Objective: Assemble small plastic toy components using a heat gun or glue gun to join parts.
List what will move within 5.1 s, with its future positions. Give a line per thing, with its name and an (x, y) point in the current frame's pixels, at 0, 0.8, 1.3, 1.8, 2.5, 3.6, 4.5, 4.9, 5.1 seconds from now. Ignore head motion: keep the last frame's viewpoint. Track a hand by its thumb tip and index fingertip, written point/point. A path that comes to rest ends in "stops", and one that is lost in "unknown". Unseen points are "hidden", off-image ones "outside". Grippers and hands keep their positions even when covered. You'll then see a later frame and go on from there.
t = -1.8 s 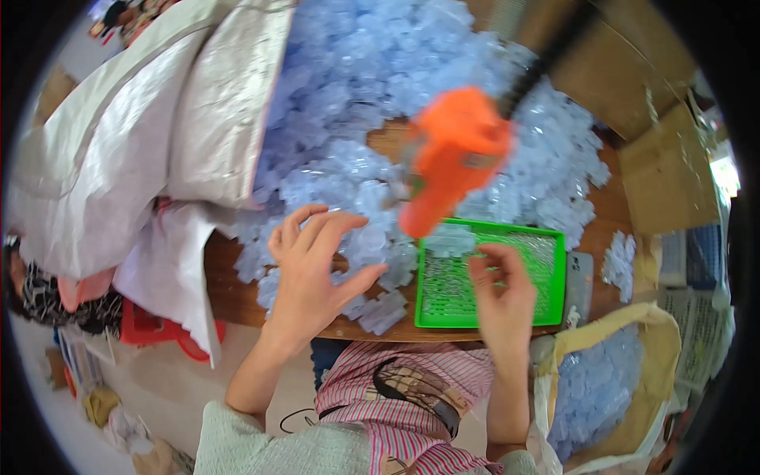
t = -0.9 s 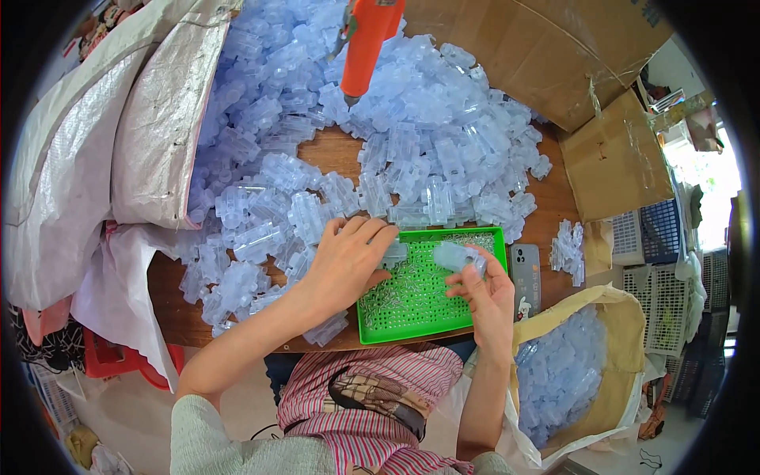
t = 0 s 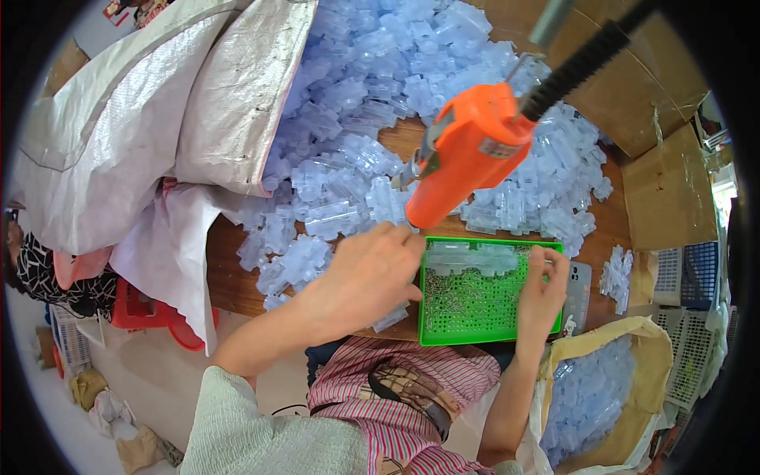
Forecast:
translucent blue plastic part: hidden hidden (506, 252) (524, 256) (539, 262) (539, 262) hidden hidden hidden
translucent blue plastic part: hidden hidden hidden hidden hidden (484, 278) (554, 263) stops
left hand: (409, 293)/(412, 240) (376, 225)/(377, 167) (463, 293)/(488, 223) (478, 269)/(496, 236) (346, 259)/(347, 230) (454, 314)/(469, 254) (518, 270)/(541, 245) stops
right hand: (531, 249)/(537, 255) (490, 274)/(505, 261) (519, 260)/(524, 238) (526, 250)/(536, 244) (446, 286)/(460, 267) (456, 310)/(508, 244) (545, 267)/(560, 267) (551, 269)/(564, 272) (553, 255)/(562, 252)

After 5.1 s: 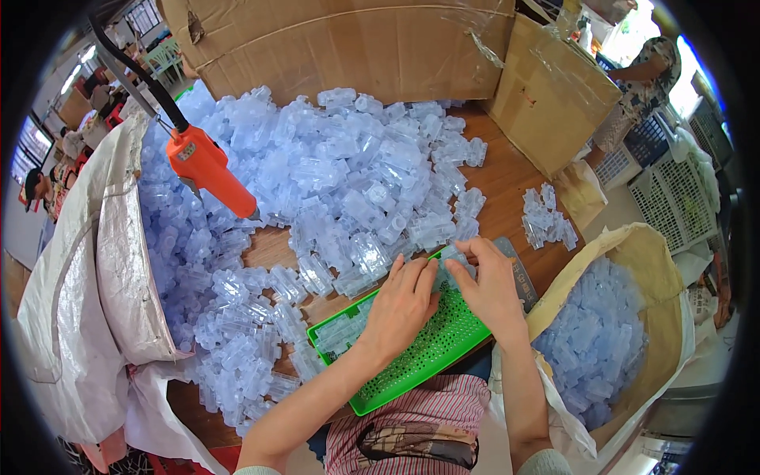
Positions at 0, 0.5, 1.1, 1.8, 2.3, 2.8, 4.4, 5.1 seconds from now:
translucent blue plastic part: (455, 262) (443, 253) (452, 261) (454, 254) (447, 270) (443, 271) (440, 304) (440, 304)
left hand: (433, 296)/(433, 261) (433, 296)/(434, 261) (432, 290)/(434, 259) (437, 290)/(436, 257) (435, 292)/(434, 260) (432, 293)/(431, 262) (349, 346)/(330, 302) (346, 355)/(330, 317)
right hand: (447, 262)/(458, 250) (445, 259)/(454, 249) (457, 274)/(461, 248) (463, 262)/(473, 235) (459, 286)/(468, 258) (456, 285)/(460, 266) unknown

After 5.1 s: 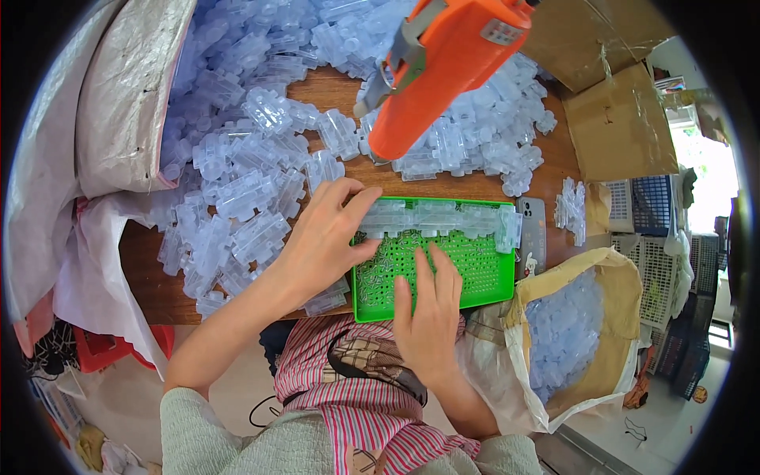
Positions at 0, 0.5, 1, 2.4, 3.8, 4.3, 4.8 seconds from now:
orange electric screwdriver: (445, 65) (445, 65) outside (518, 258) (531, 236) (529, 266) (513, 271)
left hand: (369, 242)/(375, 192) (370, 241)/(376, 189) (379, 243)/(388, 195) (378, 249)/(391, 203) stops
right hand: (392, 291)/(407, 263) (403, 262)/(412, 243) (319, 0)/outside (506, 275)/(429, 216) (559, 263)/(448, 180) (557, 317)/(456, 227) (496, 311)/(438, 229)

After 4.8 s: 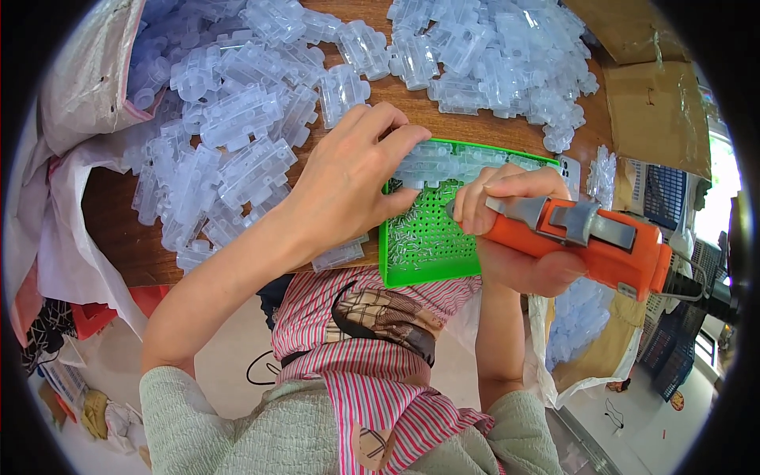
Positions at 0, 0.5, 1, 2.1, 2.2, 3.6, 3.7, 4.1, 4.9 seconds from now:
orange electric screwdriver: (568, 241) (614, 261) (577, 241) (564, 236) (565, 236) (561, 186) (571, 182) (593, 248) (583, 248)
left hand: (402, 186)/(424, 136) (404, 186)/(422, 135) (406, 189)/(422, 135) (405, 187)/(423, 133) (406, 187)/(423, 133) (407, 182)/(419, 124) (405, 182)/(416, 125) (412, 197)/(447, 118) (437, 187)/(469, 127)
right hand: (570, 296)/(497, 176) (642, 357)/(574, 184) (608, 314)/(502, 161) (599, 303)/(507, 186) (597, 304)/(506, 186) (651, 209)/(426, 89) (645, 186)/(431, 89) (618, 303)/(537, 189) (598, 292)/(511, 182)

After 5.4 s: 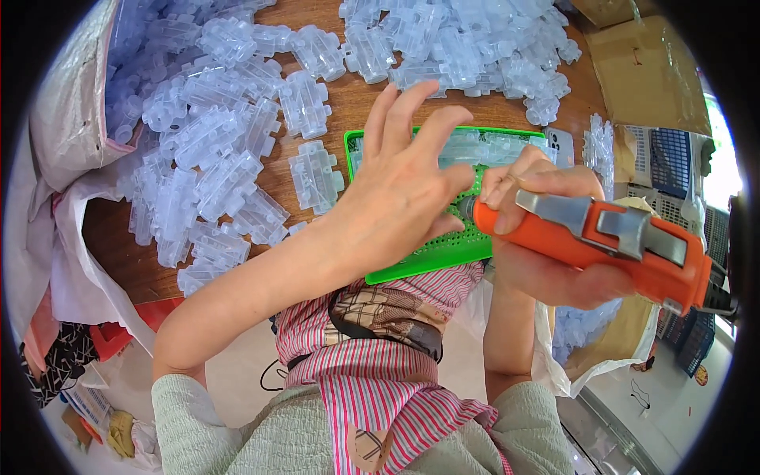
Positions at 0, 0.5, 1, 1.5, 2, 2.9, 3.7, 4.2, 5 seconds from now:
orange electric screwdriver: (591, 243) (637, 213) (587, 224) (574, 223) (571, 218) (616, 178) (590, 206) (572, 201) (594, 197)
left hand: (442, 209)/(458, 182) (441, 203)/(459, 153) (442, 173)/(452, 127) (443, 173)/(452, 130) (442, 174)/(456, 123) (444, 172)/(458, 123) (443, 175)/(457, 123) (437, 177)/(456, 126) (446, 175)/(450, 132)
right hand: (628, 324)/(534, 179) (676, 292)/(615, 148) (616, 294)/(525, 170) (576, 303)/(504, 169) (583, 292)/(505, 169) (663, 226)/(565, 108) (629, 285)/(530, 154) (596, 269)/(498, 142) (633, 284)/(534, 137)

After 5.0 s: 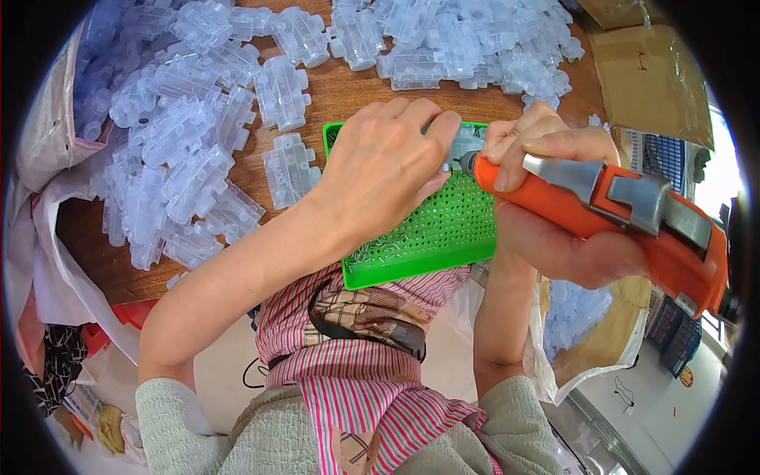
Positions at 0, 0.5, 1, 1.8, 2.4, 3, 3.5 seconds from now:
orange electric screwdriver: (603, 216) (624, 241) (572, 222) (635, 272) (581, 186) (625, 118) (594, 11)
left hand: (436, 173)/(442, 127) (432, 176)/(446, 121) (425, 174)/(448, 118) (434, 169)/(462, 88) (436, 165)/(440, 100) (427, 164)/(433, 95) (396, 179)/(414, 119)
right hand: (633, 310)/(542, 143) (671, 330)/(584, 162) (602, 305)/(502, 163) (641, 425)/(613, 179) (627, 292)/(456, 96) (667, 174)/(479, 48) (587, 57)/(540, 25)

